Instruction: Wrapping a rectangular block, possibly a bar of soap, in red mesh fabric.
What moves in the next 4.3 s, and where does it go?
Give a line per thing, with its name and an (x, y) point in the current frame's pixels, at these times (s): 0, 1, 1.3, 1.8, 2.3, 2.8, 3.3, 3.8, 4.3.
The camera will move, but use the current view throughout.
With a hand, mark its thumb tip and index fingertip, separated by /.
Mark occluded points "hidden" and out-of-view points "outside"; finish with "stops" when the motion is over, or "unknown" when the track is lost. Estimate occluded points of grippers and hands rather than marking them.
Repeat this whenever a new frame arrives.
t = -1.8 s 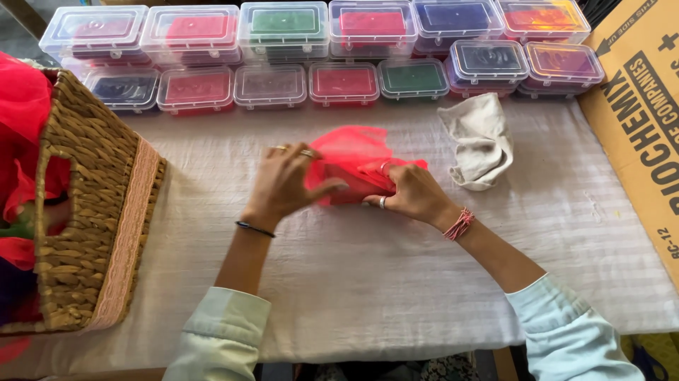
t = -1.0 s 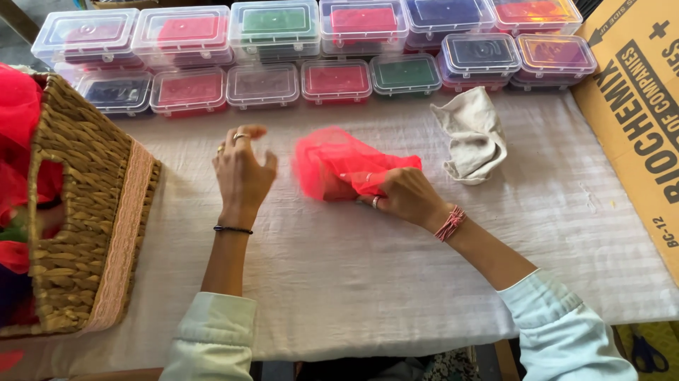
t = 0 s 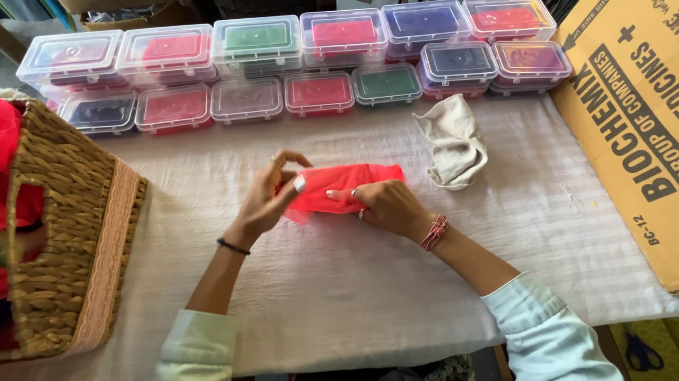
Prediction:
red mesh fabric: (342, 186) (320, 174) (320, 171) (336, 160) (350, 150) (339, 156) (336, 154) stops
left hand: (294, 170)/(301, 165) (345, 260)/(319, 223) (349, 224)/(341, 178) (340, 204)/(320, 163) (338, 210)/(320, 164) (308, 213)/(295, 169) (301, 173)/(275, 180) (275, 164)/(262, 166) (268, 155)/(262, 158)
right hand: (365, 207)/(332, 191) (357, 173)/(360, 172) (354, 172)/(366, 175) (349, 172)/(346, 163) (366, 200)/(362, 196) (346, 209)/(341, 161) stops

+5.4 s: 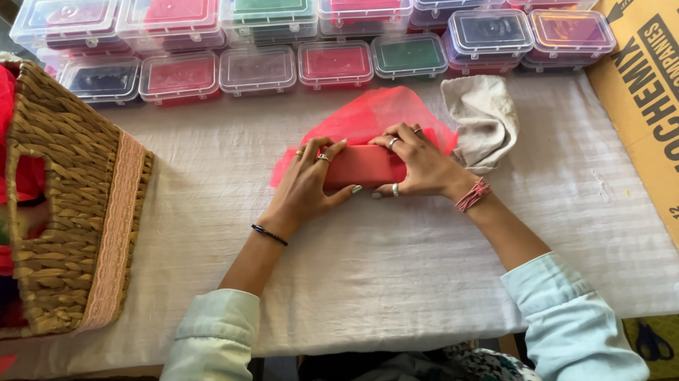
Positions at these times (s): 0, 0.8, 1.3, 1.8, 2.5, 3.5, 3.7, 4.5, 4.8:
red mesh fabric: (366, 132) (359, 135) (348, 133) (353, 141) (353, 139) (359, 162) (364, 164) (359, 167) (358, 166)
left hand: (355, 190)/(341, 139) (352, 195)/(341, 147) (352, 195)/(340, 148) (352, 194)/(345, 151) (367, 197)/(354, 152) (325, 186)/(354, 141) (333, 190)/(333, 173) (337, 198)/(340, 151) (324, 185)/(344, 162)
right hand: (377, 199)/(373, 143) (371, 90)/(382, 80) (361, 95)/(369, 83) (367, 109)/(381, 110) (370, 144)/(375, 143) (371, 199)/(368, 190) (374, 200)/(357, 187) (368, 195)/(348, 179) (376, 196)/(353, 179)

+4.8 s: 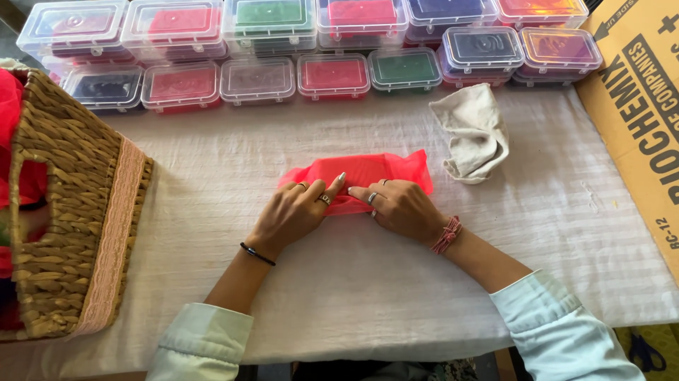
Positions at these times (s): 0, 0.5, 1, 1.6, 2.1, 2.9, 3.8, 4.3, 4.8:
red mesh fabric: (356, 177) (352, 173) (361, 174) (364, 160) (360, 170) (352, 173) (362, 184) stops
reddish rectangular soap block: (353, 176) (350, 174) (349, 182) (351, 180) (350, 181) (344, 179) (353, 182) (361, 197) (360, 188)
left hand: (323, 195)/(343, 173) (324, 197)/(342, 173) (339, 191)/(346, 171) (335, 188)/(338, 178) (348, 203)/(352, 177) (344, 205)/(347, 189) (326, 197)/(346, 180) (345, 190)/(340, 171) (328, 183)/(329, 170)
right hand: (374, 206)/(352, 189) (376, 201)/(357, 176) (392, 173)/(394, 162) (360, 198)/(353, 175) (357, 194)/(372, 149) (391, 200)/(366, 173) (391, 201)/(385, 192) (384, 184)/(382, 169) (395, 181)/(388, 176)

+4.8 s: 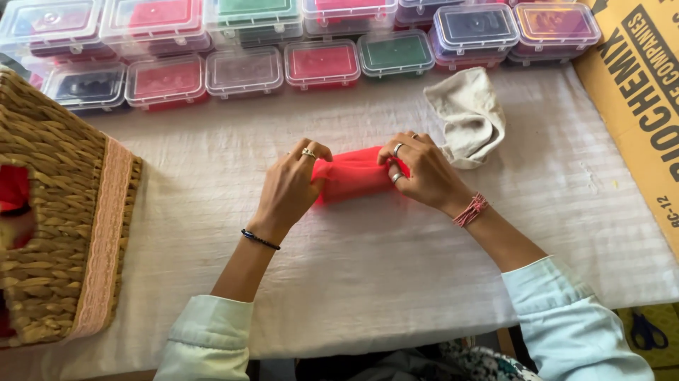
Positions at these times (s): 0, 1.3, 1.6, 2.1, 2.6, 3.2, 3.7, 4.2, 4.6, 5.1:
red mesh fabric: (355, 175) (344, 173) (351, 166) (357, 163) (345, 165) (349, 150) (346, 146) (343, 145) (349, 146) (359, 149)
reddish rectangular soap block: (355, 177) (350, 173) (358, 170) (356, 167) (356, 170) (356, 157) (357, 153) (354, 155) (359, 157) (363, 162)
left hand: (323, 173)/(324, 160) (318, 167)/(306, 130) (353, 192)/(357, 167) (346, 188)/(361, 171) (345, 191)/(355, 174) (335, 175)/(333, 172) (328, 161)/(333, 178) (345, 169)/(349, 168) (349, 177)/(355, 165) (356, 181)/(353, 160)
right hand: (390, 168)/(384, 164) (369, 200)/(363, 171) (375, 197)/(372, 171) (432, 173)/(425, 165) (364, 181)/(361, 144) (364, 187)/(353, 165) (378, 178)/(360, 157) (364, 193)/(351, 180) (362, 187)/(389, 125) (369, 192)/(367, 156)

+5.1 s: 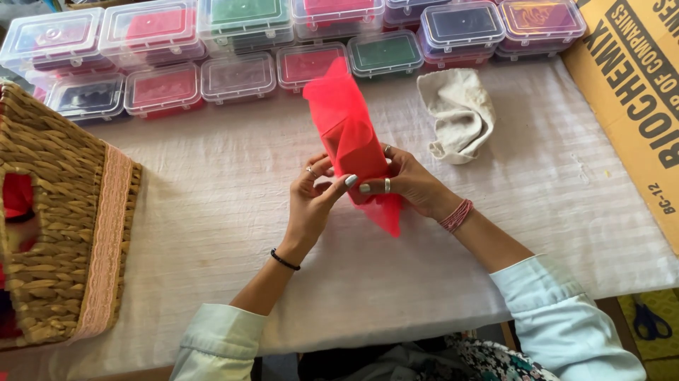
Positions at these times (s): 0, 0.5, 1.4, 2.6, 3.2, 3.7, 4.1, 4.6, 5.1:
red mesh fabric: (352, 146) (360, 150) (342, 167) (347, 178) (364, 189) (378, 182) (380, 190) (368, 199) (366, 208)
reddish rectangular soap block: (356, 159) (361, 157) (343, 167) (346, 176) (359, 184) (368, 179) (369, 180) (360, 195) (357, 204)
left hand: (350, 178)/(347, 158) (346, 178)/(353, 162) (295, 107)/(323, 98) (308, 136)/(322, 123) (338, 151)/(343, 144) (358, 177)/(373, 150) (371, 201)/(370, 133) (339, 167)/(345, 137) (351, 199)/(352, 167)
right hand: (364, 188)/(361, 154) (364, 183)/(352, 168) (348, 212)/(347, 178) (354, 211)/(353, 178) (355, 211)/(351, 176) (364, 195)/(357, 164) (367, 177)/(361, 161) (363, 201)/(355, 174) (363, 217)/(357, 192)

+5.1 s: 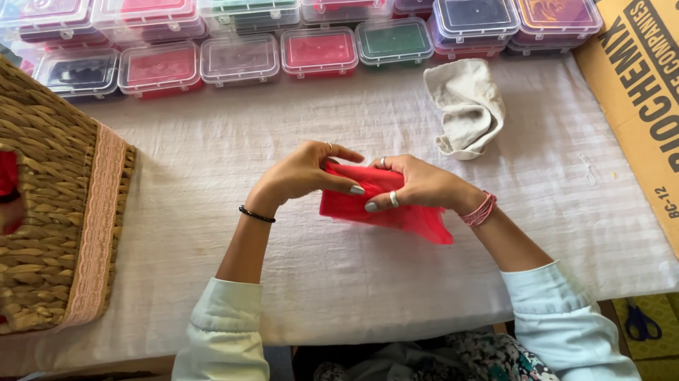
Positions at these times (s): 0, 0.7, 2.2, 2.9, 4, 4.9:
red mesh fabric: (371, 201) (372, 143) (363, 113) (355, 123) (353, 127) (344, 128)
reddish rectangular soap block: (363, 197) (355, 157) (350, 128) (344, 141) (341, 133) (338, 133)
left hand: (357, 192)/(358, 159) (341, 154)/(327, 130) (352, 147)/(344, 132) (341, 144)/(339, 135) (342, 148)/(345, 140) (346, 150)/(348, 140)
right hand: (370, 211)/(362, 184) (429, 110)/(435, 95) (383, 142)/(379, 127) (382, 135)/(388, 99) (384, 130)/(380, 120) (359, 123)/(347, 110)

